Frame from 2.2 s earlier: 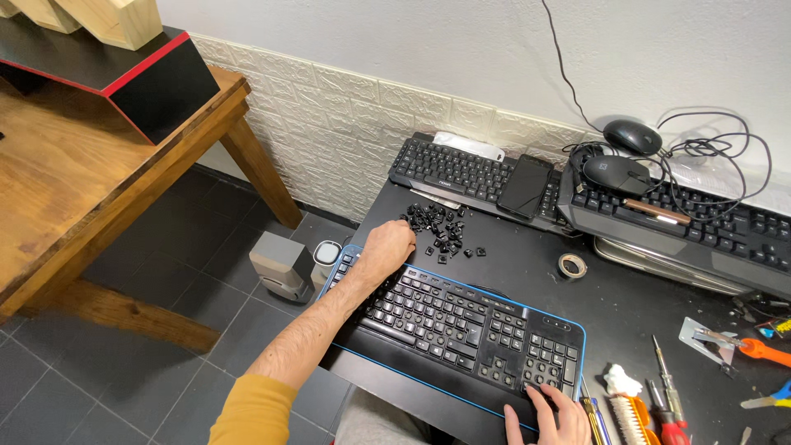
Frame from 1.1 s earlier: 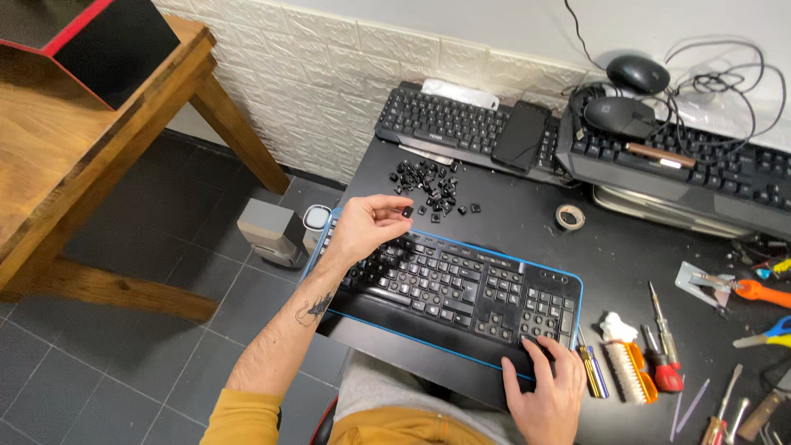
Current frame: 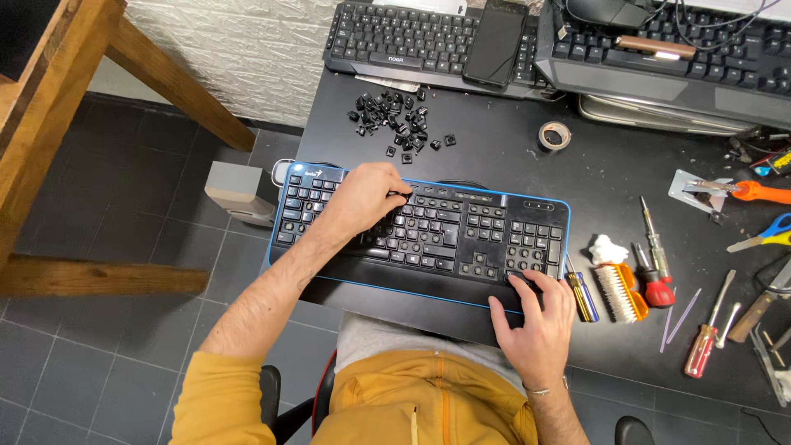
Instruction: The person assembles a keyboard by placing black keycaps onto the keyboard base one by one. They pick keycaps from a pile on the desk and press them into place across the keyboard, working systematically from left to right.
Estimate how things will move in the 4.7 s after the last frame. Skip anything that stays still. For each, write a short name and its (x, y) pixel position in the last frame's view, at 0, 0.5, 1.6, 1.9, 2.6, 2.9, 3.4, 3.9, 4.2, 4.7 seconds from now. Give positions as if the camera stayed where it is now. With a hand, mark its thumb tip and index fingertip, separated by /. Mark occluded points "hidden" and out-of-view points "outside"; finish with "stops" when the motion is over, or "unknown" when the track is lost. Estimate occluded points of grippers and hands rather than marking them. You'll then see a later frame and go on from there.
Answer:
left hand: (404, 199)/(409, 189) (410, 199)/(402, 202) (331, 236)/(338, 227) (292, 247)/(292, 228) (308, 239)/(276, 216) (309, 241)/(275, 215) (292, 240)/(274, 214) (279, 237)/(263, 214) (295, 237)/(267, 215) (298, 236)/(270, 215)

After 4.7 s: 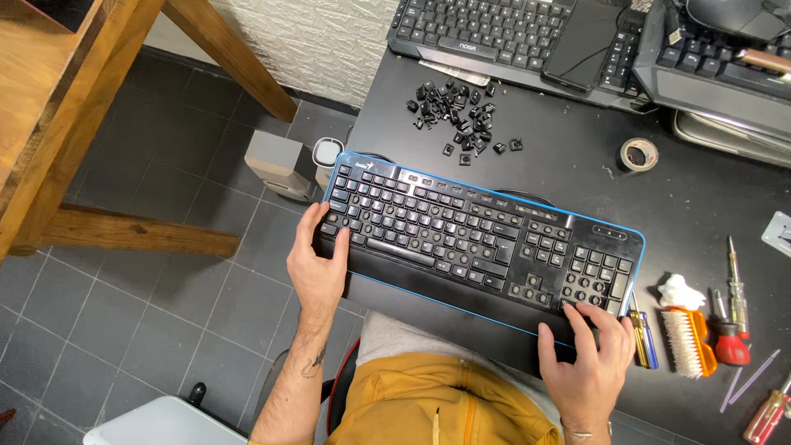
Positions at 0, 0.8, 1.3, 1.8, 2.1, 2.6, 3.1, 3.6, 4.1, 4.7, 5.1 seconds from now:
left hand: (343, 231)/(317, 205) (343, 232)/(324, 206) (336, 232)/(326, 207) (316, 234)/(326, 206) (340, 231)/(328, 205) (348, 233)/(326, 205) (332, 231)/(328, 204) (317, 229)/(324, 203) (315, 233)/(324, 205) (400, 138)/(404, 102) (419, 82)/(411, 72)

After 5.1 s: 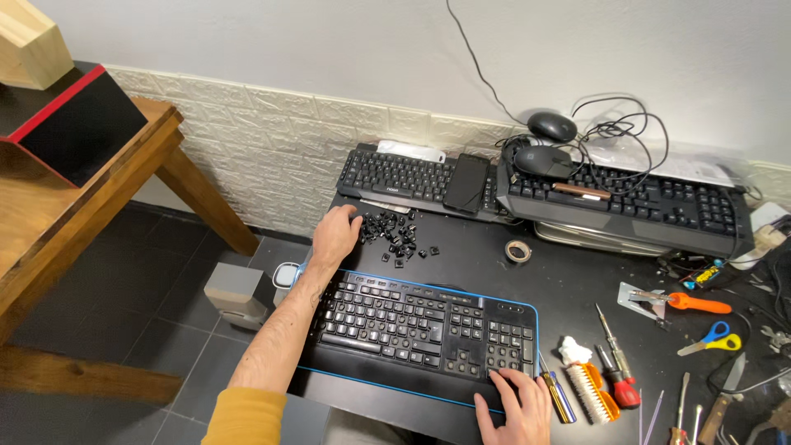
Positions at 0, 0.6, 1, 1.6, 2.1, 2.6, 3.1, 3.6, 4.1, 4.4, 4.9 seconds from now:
black keycap: hidden (361, 215) (385, 248) (350, 314) (372, 311) (380, 311) (379, 311) (379, 311) (378, 311) hidden hidden
left hand: (359, 217)/(354, 210) (359, 222)/(366, 199) (381, 255)/(391, 237) (347, 319)/(357, 307) (367, 316)/(377, 301) (360, 314)/(375, 317) (361, 313)/(369, 321) (372, 312)/(382, 310) (371, 312)/(379, 308) (378, 309)/(377, 314) (375, 314)/(369, 311)

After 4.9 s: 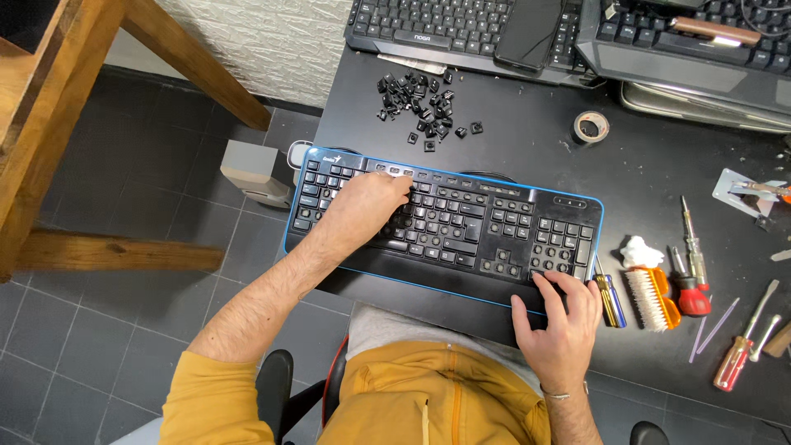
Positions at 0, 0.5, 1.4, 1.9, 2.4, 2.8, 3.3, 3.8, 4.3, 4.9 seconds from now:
black keycap: hidden hidden hidden hidden hidden (412, 124) (378, 232) (368, 232) (372, 229) (381, 232)
left hand: (403, 200)/(395, 196) (380, 202)/(398, 197) (391, 168)/(394, 153) (419, 120)/(425, 107) (425, 125)/(431, 113) (414, 132)/(421, 123) (374, 234)/(383, 222) (367, 236)/(367, 215) (369, 234)/(372, 217) (381, 239)/(387, 216)

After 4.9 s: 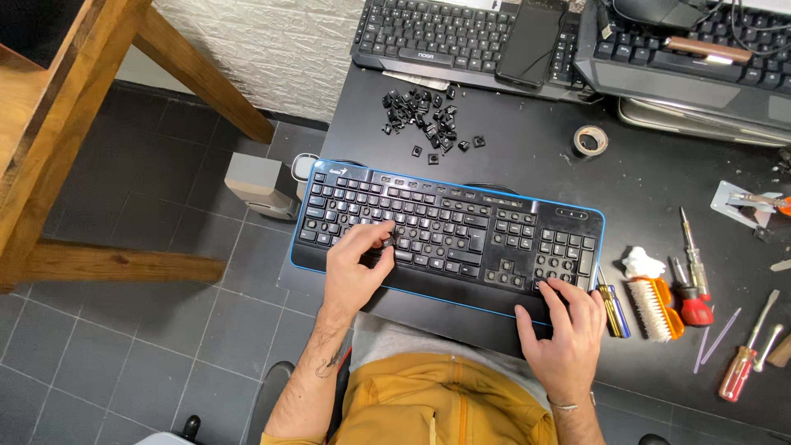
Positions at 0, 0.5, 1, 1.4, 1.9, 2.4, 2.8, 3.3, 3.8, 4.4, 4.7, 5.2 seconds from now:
black keycap: (387, 241) (402, 234) (456, 200) (456, 200) (459, 202) (456, 202) hidden hidden hidden hidden hidden hidden
black keycap: hidden hidden hidden hidden hidden hidden hidden hidden hidden hidden (424, 124) (435, 155)
left hand: (388, 248)/(393, 225) (398, 240)/(407, 219) (453, 204)/(462, 193) (454, 206)/(463, 192) (455, 208)/(464, 196) (457, 208)/(461, 198) (461, 203)/(459, 203) (464, 206)/(457, 211) (416, 124)/(435, 124) (426, 131)/(432, 125) (427, 128)/(425, 124) (438, 166)/(437, 152)

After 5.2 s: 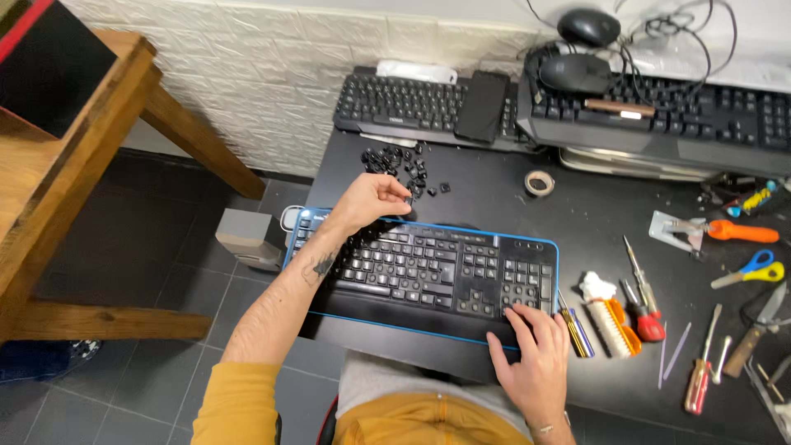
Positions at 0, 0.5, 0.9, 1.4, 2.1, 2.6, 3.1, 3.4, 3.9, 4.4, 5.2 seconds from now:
black keycap: (408, 201) (430, 229) (442, 242) (442, 243) hidden hidden hidden hidden hidden hidden hidden
left hand: (411, 210)/(409, 199) (429, 234)/(437, 230) (441, 245)/(448, 243) (440, 246)/(440, 243) (428, 245)/(430, 248) (430, 248)/(439, 249) (425, 250)/(438, 252) (431, 250)/(442, 247) (437, 247)/(442, 251) (446, 245)/(447, 249) (445, 247)/(449, 247)

